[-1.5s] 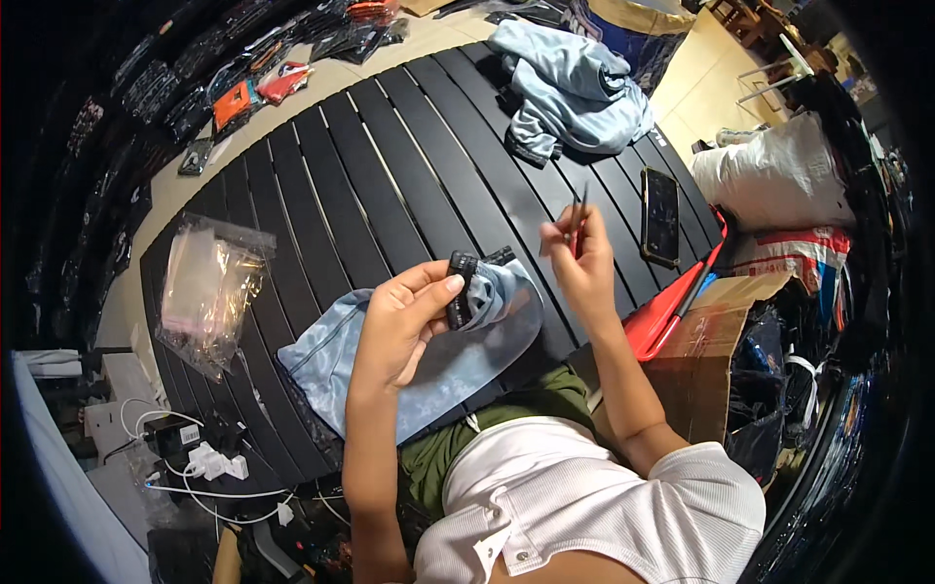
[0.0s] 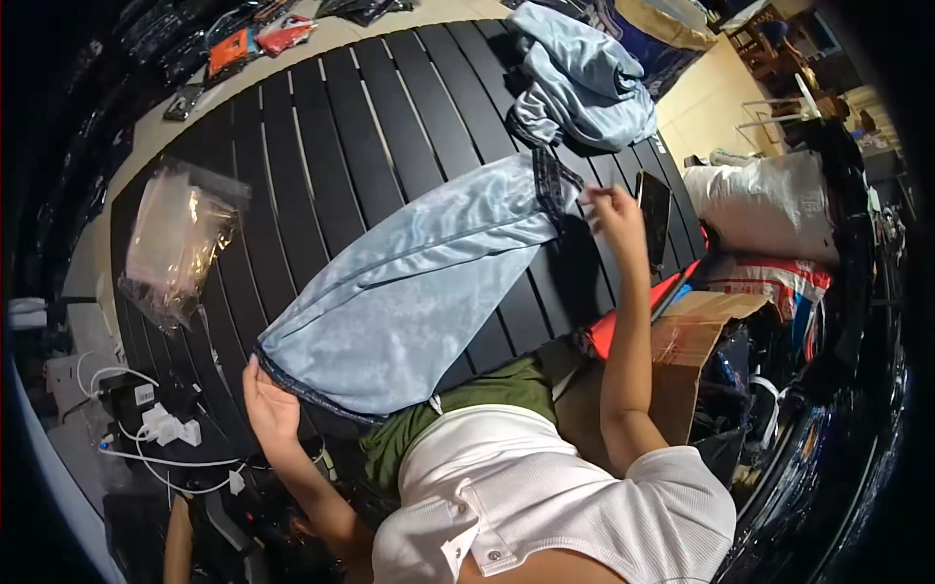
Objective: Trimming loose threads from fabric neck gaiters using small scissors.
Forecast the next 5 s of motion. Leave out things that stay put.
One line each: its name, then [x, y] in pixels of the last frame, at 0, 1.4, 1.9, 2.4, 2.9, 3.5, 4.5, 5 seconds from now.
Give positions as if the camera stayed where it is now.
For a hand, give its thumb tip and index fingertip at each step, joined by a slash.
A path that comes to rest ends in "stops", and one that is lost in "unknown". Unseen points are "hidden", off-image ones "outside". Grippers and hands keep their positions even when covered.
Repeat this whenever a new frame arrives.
light blue neck gaiter with black trim: [409, 292] [447, 317] [445, 326] [441, 330] [451, 329] [446, 339] [421, 346] [419, 345]
small red-handled thread scissors: [602, 206] [597, 233] [636, 216] [563, 230] [587, 240] [534, 298] [532, 306] [582, 282]
left hand: [254, 358]/[264, 347] [525, 254]/[496, 251] [513, 265]/[512, 229] [495, 250]/[509, 247] [509, 259]/[509, 229] [507, 272]/[512, 241] [517, 283]/[521, 264] [514, 277]/[515, 259]
right hand: [593, 189]/[585, 190] [550, 267]/[590, 253] [622, 215]/[604, 226] [562, 235]/[578, 253] [584, 248]/[576, 228] [519, 310]/[555, 300] [524, 321]/[564, 301] [566, 293]/[598, 279]

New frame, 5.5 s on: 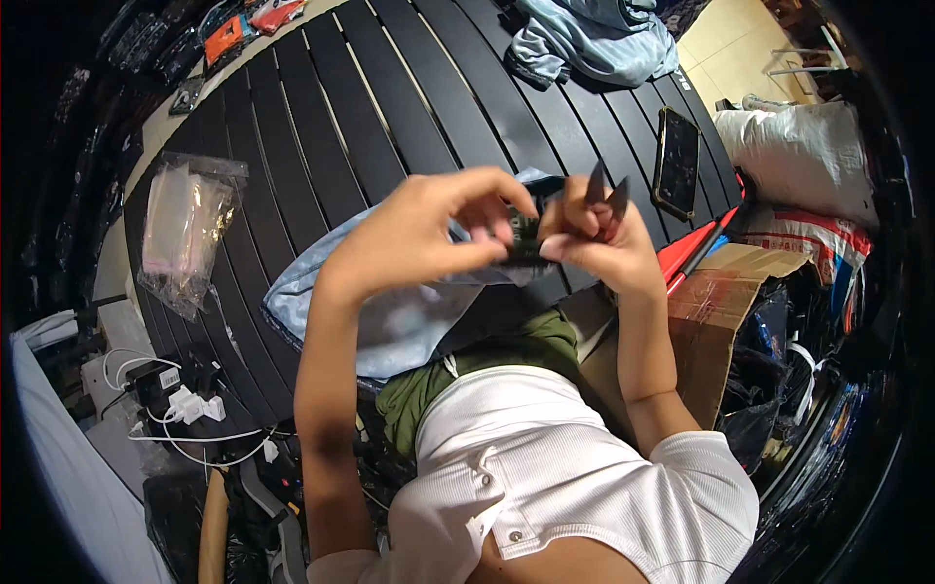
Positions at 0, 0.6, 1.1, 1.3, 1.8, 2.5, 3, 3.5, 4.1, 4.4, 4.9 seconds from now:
light blue neck gaiter with black trim: [406, 314] [407, 272] [403, 232] [418, 224] [394, 238] [379, 247] [383, 243] [385, 241] [378, 248] [385, 241] [386, 241]
small red-handled thread scissors: [605, 209] [585, 153] [658, 141] [638, 148] [391, 299] [382, 342] [379, 330] [396, 335] [401, 310] [405, 328] [381, 327]
left hand: [495, 251]/[512, 214] [288, 307]/[285, 315] [275, 334]/[259, 309] [315, 334]/[306, 308] [339, 353]/[325, 318] [337, 357]/[328, 318] [349, 354]/[329, 317] [350, 352]/[324, 318] [349, 359]/[321, 322] [354, 350]/[324, 318] [367, 352]/[341, 316]
right hand: [551, 246]/[598, 224] [561, 130]/[586, 139] [653, 129]/[665, 130] [623, 150]/[625, 138] [390, 312]/[397, 305] [377, 365]/[399, 340] [372, 355]/[405, 341] [390, 349]/[418, 337] [394, 330]/[426, 329] [397, 347]/[430, 336] [374, 352]/[408, 336]

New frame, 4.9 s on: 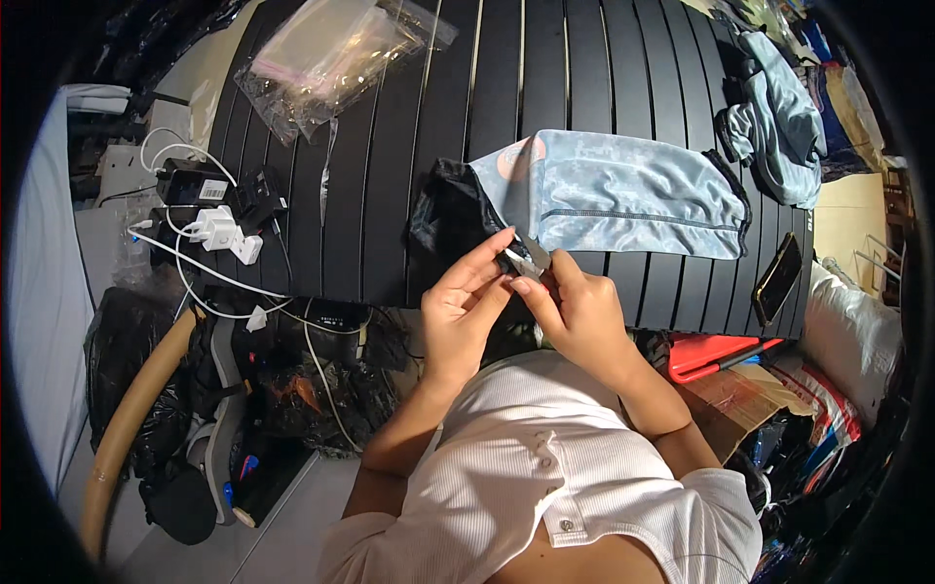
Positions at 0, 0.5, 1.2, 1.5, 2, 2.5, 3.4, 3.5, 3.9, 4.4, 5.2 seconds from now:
small red-handled thread scissors: [536, 264] [536, 261] [561, 256] [549, 278] [536, 273] [535, 270] [557, 276] [545, 274] [541, 273] [542, 262] [600, 258]
left hand: [511, 280]/[503, 230] [508, 277]/[479, 214] [511, 272]/[508, 232] [495, 256]/[493, 224] [500, 271]/[488, 220] [506, 272]/[493, 220] [509, 273]/[485, 222] [510, 275]/[487, 225] [507, 276]/[490, 239] [512, 267]/[488, 241] [485, 234]/[444, 172]
right hand: [518, 284]/[554, 287] [518, 278]/[554, 282] [545, 268]/[575, 282] [528, 290]/[565, 294] [519, 292]/[556, 288] [521, 291]/[555, 287] [545, 287]/[577, 293] [534, 293]/[571, 296] [526, 292]/[567, 293] [534, 275]/[565, 286] [569, 266]/[588, 267]

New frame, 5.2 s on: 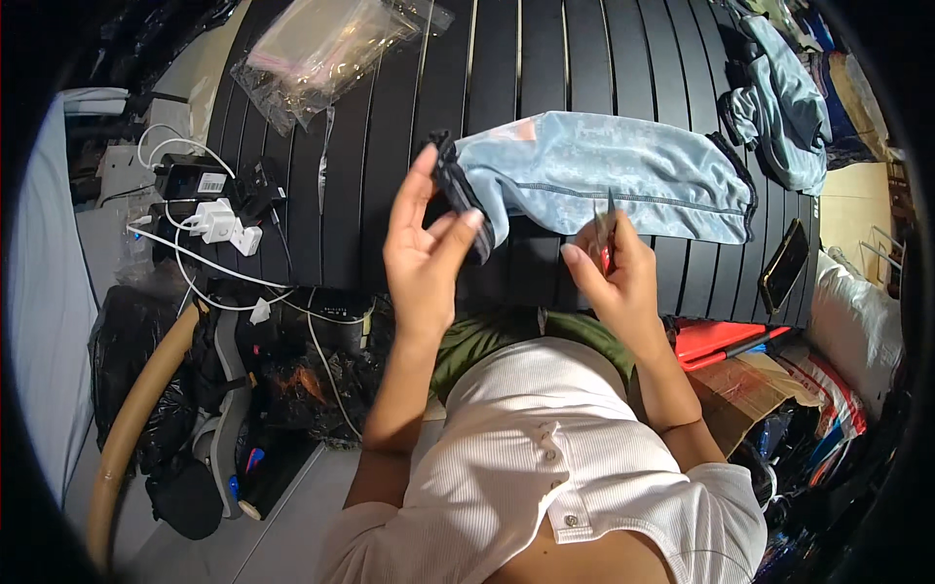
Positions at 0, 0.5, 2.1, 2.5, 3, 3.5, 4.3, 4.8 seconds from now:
small red-handled thread scissors: [603, 241] [577, 230] [565, 238] [541, 233] [541, 230] [549, 270] [580, 209] [597, 208]
left hand: [482, 218]/[439, 155] [466, 209]/[458, 163] [457, 213]/[444, 169] [467, 220]/[455, 173] [480, 235]/[479, 186] [483, 228]/[485, 185] [487, 225]/[494, 195] [488, 232]/[481, 184]
right hand: [572, 250]/[591, 251] [558, 248]/[571, 247] [560, 254]/[570, 239] [537, 257]/[561, 223] [539, 257]/[570, 226] [540, 296]/[574, 248] [552, 225]/[542, 204] [563, 207]/[557, 186]

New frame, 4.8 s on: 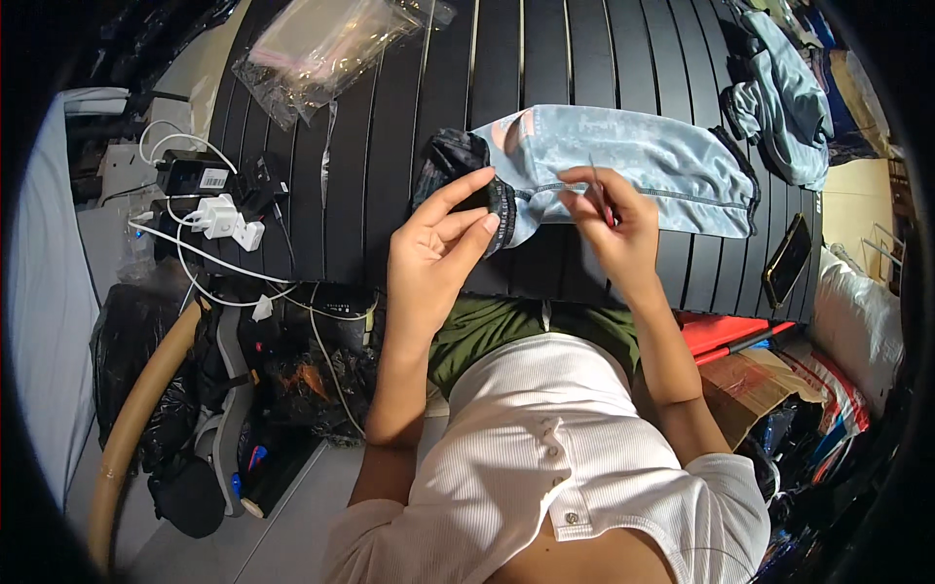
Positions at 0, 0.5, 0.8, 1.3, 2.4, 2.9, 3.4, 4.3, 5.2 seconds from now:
light blue neck gaiter with black trim: [608, 158] [607, 164] [605, 153] [606, 162] [609, 164] [608, 172] [603, 252] [583, 120] [584, 165]
small red-handled thread scissors: [602, 200] [539, 235] [588, 198] [550, 228] [595, 218] [761, 201] [846, 256] [803, 237] [768, 205]
left hand: [494, 223]/[486, 176] [501, 235]/[497, 183] [497, 226]/[495, 185] [499, 225]/[493, 180] [500, 225]/[491, 175] [486, 252]/[495, 223] [293, 242]/[294, 239] [368, 209]/[348, 160] [401, 212]/[383, 190]
right hand: [568, 199]/[562, 178] [547, 227]/[534, 207] [568, 201]/[565, 193] [547, 248]/[568, 223] [582, 233]/[609, 216] [740, 194]/[756, 208] [817, 243]/[825, 256] [765, 223]/[781, 240] [751, 206]/[764, 208]

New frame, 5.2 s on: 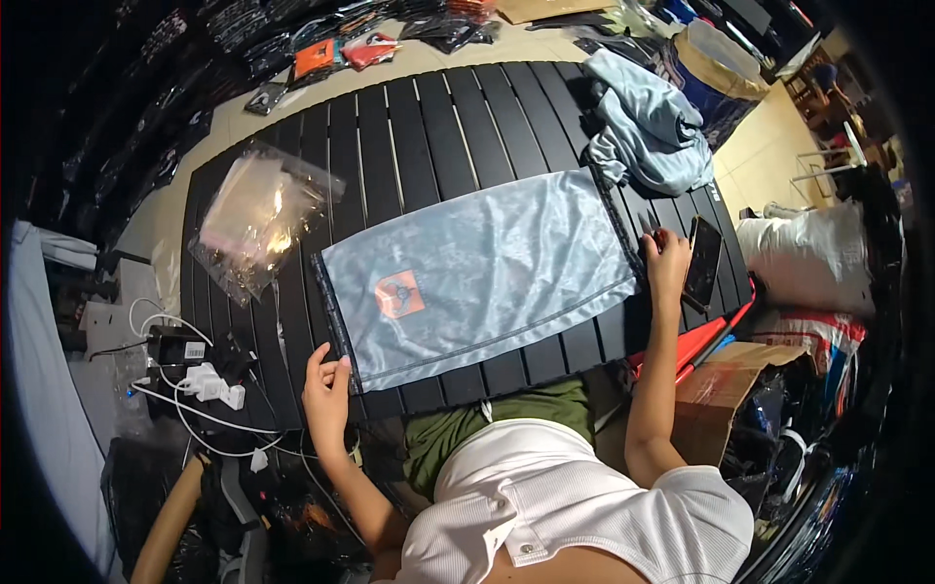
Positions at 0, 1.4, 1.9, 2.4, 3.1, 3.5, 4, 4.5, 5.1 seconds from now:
light blue neck gaiter with black trim: [482, 277] [468, 274] [423, 243] [459, 280] stops
small red-handled thread scissors: [652, 234] hidden [632, 256] stops
left hand: [347, 361]/[330, 345] [321, 245]/[317, 244] [253, 358]/[226, 337] [339, 376]/[335, 368] [367, 343]/[350, 319] [318, 405]/[288, 380] [373, 385]/[327, 367] [394, 379]/[351, 352] [320, 359]/[285, 352]
right hand: [648, 237]/[662, 231] [583, 162]/[598, 158] [707, 210]/[704, 204] [646, 256]/[648, 250] [581, 261]/[586, 236] [509, 289]/[517, 249] [509, 287]/[517, 248] unknown

